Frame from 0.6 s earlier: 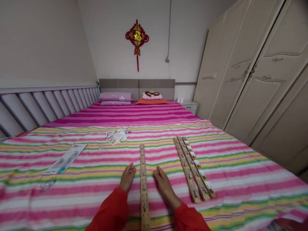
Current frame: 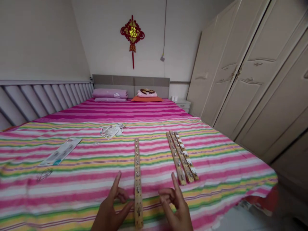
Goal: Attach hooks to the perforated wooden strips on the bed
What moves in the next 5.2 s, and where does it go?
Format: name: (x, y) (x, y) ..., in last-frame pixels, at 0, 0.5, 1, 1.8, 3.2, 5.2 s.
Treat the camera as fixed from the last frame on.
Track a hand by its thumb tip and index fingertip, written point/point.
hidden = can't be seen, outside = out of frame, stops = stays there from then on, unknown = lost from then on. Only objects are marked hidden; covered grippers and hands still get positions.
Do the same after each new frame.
perforated wooden strip: (138, 175) (138, 175) (138, 175) (139, 169) (127, 154) (134, 167)
left hand: (130, 199)/(117, 173) (131, 190)/(114, 168) (131, 193)/(115, 174) unknown
right hand: (164, 197)/(173, 176) (158, 186)/(167, 166) (152, 193)/(150, 187) (141, 182)/(130, 188) (123, 158)/(122, 154) (131, 176)/(128, 184)

